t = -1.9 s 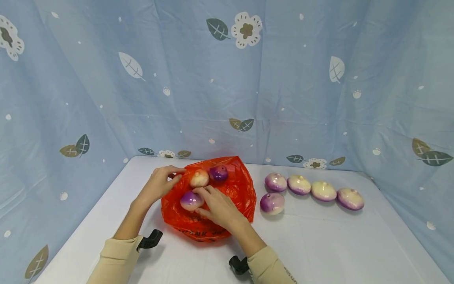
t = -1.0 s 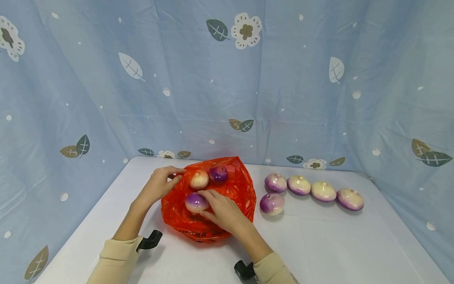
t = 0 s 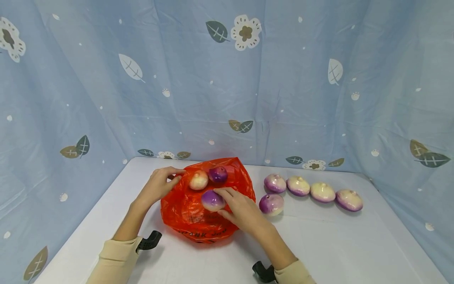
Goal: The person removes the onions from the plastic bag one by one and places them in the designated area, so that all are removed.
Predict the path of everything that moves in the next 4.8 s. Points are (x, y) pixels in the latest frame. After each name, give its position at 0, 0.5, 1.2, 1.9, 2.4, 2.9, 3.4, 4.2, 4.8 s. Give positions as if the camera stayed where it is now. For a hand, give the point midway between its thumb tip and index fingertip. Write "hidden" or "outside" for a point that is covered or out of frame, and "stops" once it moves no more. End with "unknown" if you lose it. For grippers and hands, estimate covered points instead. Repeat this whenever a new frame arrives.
purple and cream onion: (213, 200) (228, 192) (250, 189) (272, 187) (283, 187) (294, 190) (296, 196) (297, 202) (296, 201)
right hand: (214, 203) (228, 195) (251, 194) (275, 192) (287, 191) (298, 194) (300, 200) (300, 204) (300, 205)

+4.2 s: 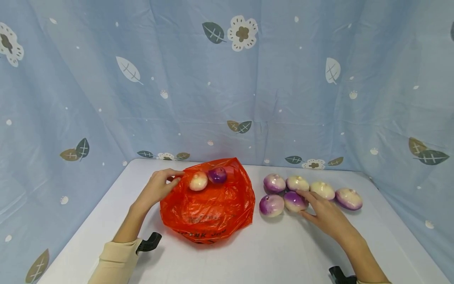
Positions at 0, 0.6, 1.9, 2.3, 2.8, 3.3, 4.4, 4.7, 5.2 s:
right hand: (299, 204) (299, 205) (292, 198) (280, 193) (259, 190) (243, 192) (218, 190) (216, 186) (214, 182)

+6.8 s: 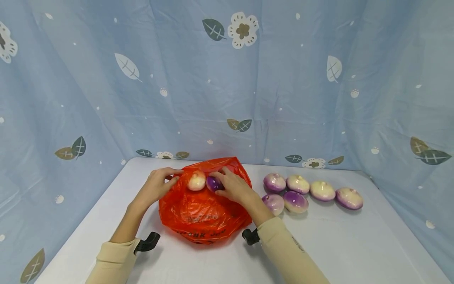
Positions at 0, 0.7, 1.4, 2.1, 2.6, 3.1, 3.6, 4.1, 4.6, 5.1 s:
dark purple onion: (216, 182) (218, 185) (224, 186) (244, 182) (266, 182) (283, 182) (298, 184) (313, 188) (320, 196) (323, 202)
right hand: (210, 185) (212, 186) (218, 189) (240, 185) (262, 187) (280, 186) (297, 188) (311, 193) (318, 201) (321, 207)

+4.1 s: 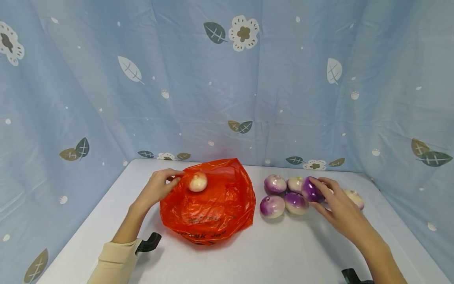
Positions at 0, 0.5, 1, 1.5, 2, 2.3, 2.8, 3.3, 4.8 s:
dark purple onion: (313, 189) (320, 198) (323, 204) (323, 208) (323, 209) stops
right hand: (312, 194) (318, 202) (321, 208) (322, 212) (322, 214) (321, 214) (321, 214) (320, 213) (273, 202)

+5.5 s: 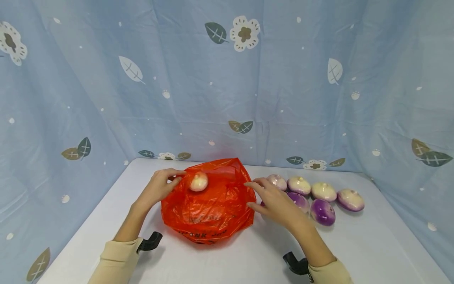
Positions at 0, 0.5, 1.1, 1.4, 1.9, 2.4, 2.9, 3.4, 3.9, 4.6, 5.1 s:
right hand: (245, 197) (234, 199) (223, 200) (217, 204) (206, 204) (199, 191) (197, 192) stops

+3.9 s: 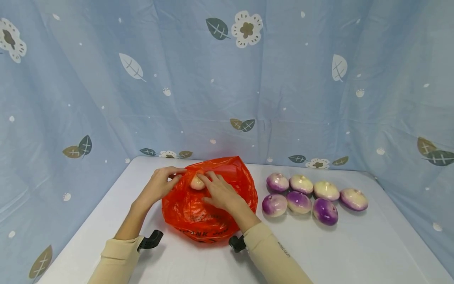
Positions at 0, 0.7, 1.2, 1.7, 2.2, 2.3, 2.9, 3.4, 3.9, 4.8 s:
cream white onion: (199, 181) (199, 184) (201, 187) (202, 189) (203, 191) (204, 192) (208, 191) (220, 187) (239, 185) (265, 186)
right hand: (196, 189) (196, 188) (196, 190) (197, 191) (199, 195) (200, 195) (204, 195) (216, 191) (235, 189) (263, 192)

